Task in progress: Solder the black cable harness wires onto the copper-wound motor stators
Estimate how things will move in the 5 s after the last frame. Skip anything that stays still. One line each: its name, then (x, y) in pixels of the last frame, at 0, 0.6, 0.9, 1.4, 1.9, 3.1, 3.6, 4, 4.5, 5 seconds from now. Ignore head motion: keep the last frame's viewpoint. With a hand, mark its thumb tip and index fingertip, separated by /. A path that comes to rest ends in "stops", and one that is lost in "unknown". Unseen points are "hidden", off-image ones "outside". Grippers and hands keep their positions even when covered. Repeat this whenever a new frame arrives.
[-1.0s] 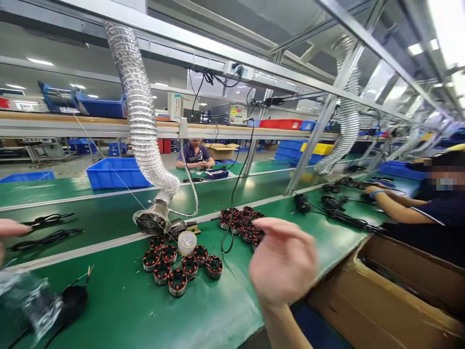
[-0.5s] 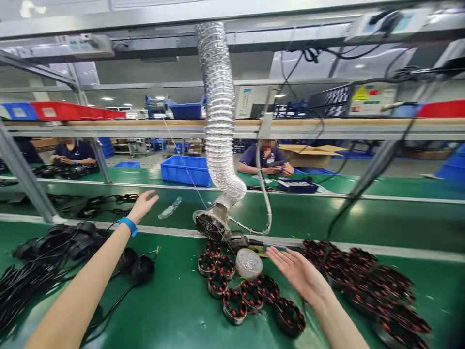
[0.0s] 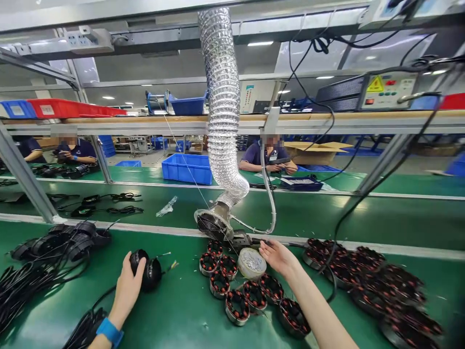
soldering iron: (256, 244) (336, 290) (344, 335) (269, 325) (253, 305) (224, 296) (219, 298) (230, 327) (254, 324) (210, 291)
black motor cap with cable harness: (151, 274) (151, 274) (151, 274) (151, 274) (151, 274) (151, 274) (163, 297) (152, 314) stops
black ribbed motor cap with cable harness: (138, 262) (163, 335) (163, 335) (163, 335) (163, 335) (165, 335) outside stops
copper-wound stator: (209, 263) (209, 263) (209, 263) (209, 263) (209, 263) (209, 263) (209, 263) (209, 263) (208, 264) (193, 276)
copper-wound stator: (220, 283) (220, 283) (220, 283) (220, 283) (220, 283) (217, 286) (215, 288) (211, 319) (238, 307) (256, 303)
copper-wound stator: (238, 306) (238, 306) (238, 306) (236, 309) (234, 308) (298, 299) stops
copper-wound stator: (254, 296) (254, 296) (254, 296) (251, 298) (250, 294) (290, 272) stops
thin silver solder wire: (195, 182) (199, 186) (191, 188) (145, 216) (179, 216) (144, 262) (152, 237) stops
left hand: (140, 258)/(130, 252) (218, 265)/(224, 257) (226, 255)/(223, 262) (176, 243)/(179, 242) (221, 262)/(216, 272) outside (156, 280)/(160, 285) (162, 264)/(161, 277) (203, 270)/(205, 267) (171, 245)/(173, 253)
right hand: (267, 239)/(267, 237) (308, 265)/(314, 264) (327, 320)/(323, 290) (249, 304)/(256, 285) (251, 303)/(246, 276) (217, 291)/(211, 277) (216, 298)/(206, 286) (216, 341)/(215, 315) (237, 314)/(240, 299) (201, 291)/(196, 274)

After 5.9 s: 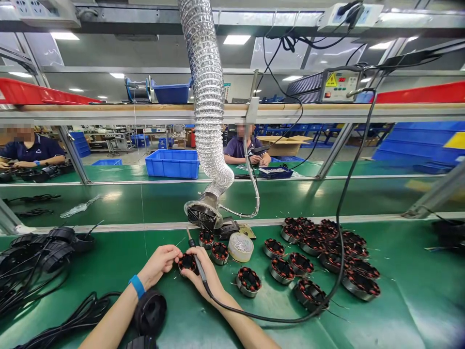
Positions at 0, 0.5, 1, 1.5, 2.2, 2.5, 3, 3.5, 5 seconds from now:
soldering iron: (198, 261) (199, 261) (197, 263) (198, 262) (200, 260) (199, 263) (189, 248) (194, 254) (184, 260)
black motor cap with cable harness: (150, 312) (150, 312) (150, 312) (150, 312) (142, 335) (158, 277) (159, 280) (161, 282) (158, 287)
copper-wound stator: (187, 264) (188, 263) (187, 263) (188, 262) (189, 261) (186, 264) (180, 270) stops
thin silver solder wire: (144, 228) (144, 228) (144, 228) (144, 228) (164, 237) (147, 227) (151, 229) (156, 228) (147, 230)
left hand: (181, 249)/(181, 258) (177, 263)/(172, 272) (182, 250)/(180, 260) (180, 269)/(179, 280) outside (170, 254)/(170, 267) (171, 254)/(174, 262) (173, 258)/(176, 253) (175, 260)/(176, 266)
right hand: (186, 270)/(187, 255) (186, 271)/(187, 254) (184, 272)/(186, 255) (185, 270)/(187, 253) (186, 266)/(190, 251) (184, 270)/(187, 254) (175, 248)/(178, 236) (181, 251)/(184, 242) (159, 282)/(168, 256)

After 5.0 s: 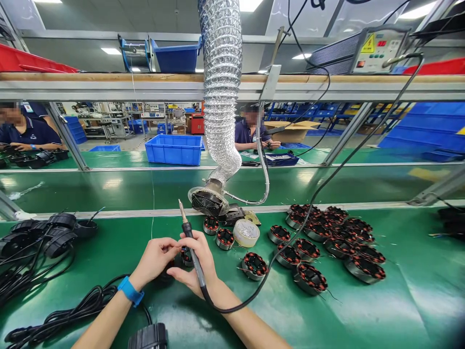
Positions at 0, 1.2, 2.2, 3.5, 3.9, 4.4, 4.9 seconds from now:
soldering iron: (193, 247) (201, 244) (213, 243) (214, 242) (215, 242) (201, 247) (191, 247)
thin silver solder wire: (153, 217) (139, 222) (132, 223) (133, 223) (133, 224) (134, 225) (138, 226)
right hand: (167, 269)/(176, 244) (188, 245)/(187, 234) (210, 232)/(197, 240) (210, 230)/(197, 238) (210, 230)/(197, 239) (189, 238)/(183, 232) (186, 243)/(177, 234)

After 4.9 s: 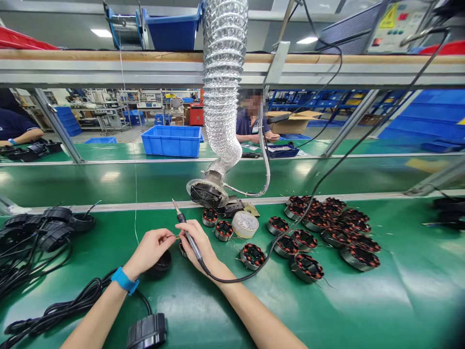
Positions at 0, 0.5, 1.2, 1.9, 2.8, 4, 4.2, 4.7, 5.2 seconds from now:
soldering iron: (190, 239) (187, 245) (213, 245) (212, 241) (194, 243) (184, 246) (186, 247) (194, 245) (195, 247)
right hand: (184, 235)/(175, 227) (182, 240)/(171, 232) (198, 236)/(190, 243) (200, 232)/(193, 238) (185, 234)/(179, 225) (181, 244)/(170, 234) (182, 244)/(173, 234) (185, 241)/(182, 231) (181, 253)/(184, 233)

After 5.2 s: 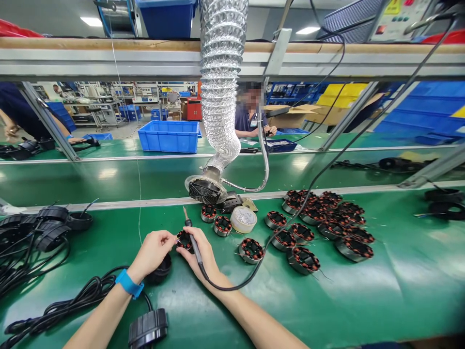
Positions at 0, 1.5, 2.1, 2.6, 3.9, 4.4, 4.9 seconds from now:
soldering iron: (194, 243) (219, 251) (218, 251) (195, 242) (196, 241) (199, 230) (199, 226)
black motor cap with cable harness: (159, 268) (157, 266) (158, 265) (154, 262) (158, 263) (147, 246) (131, 230)
copper-wound stator: (185, 240) (185, 241) (185, 241) (185, 240) (189, 240) (169, 226) (169, 226)
left hand: (179, 236)/(178, 246) (175, 234)/(172, 245) (175, 234)/(172, 245) (173, 240)/(166, 244) (177, 232)/(167, 241) (158, 216)/(156, 222) unknown
right hand: (180, 249)/(183, 230) (209, 236)/(197, 243) (206, 236)/(196, 240) (182, 248)/(183, 226) (184, 248)/(184, 228) (191, 232)/(189, 221) (196, 230)/(193, 223)

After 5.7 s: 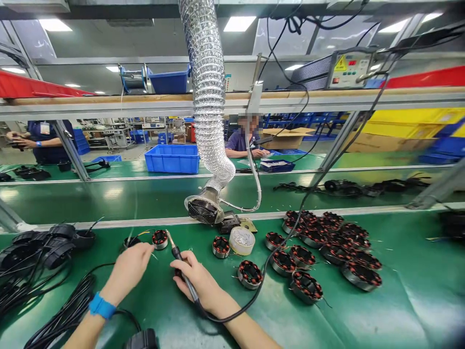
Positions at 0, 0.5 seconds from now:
thin silver solder wire: (134, 221) (142, 228)
left hand: (150, 246)/(148, 258) (183, 264)/(180, 272)
right hand: (181, 279)/(170, 266) (194, 283)/(178, 271)

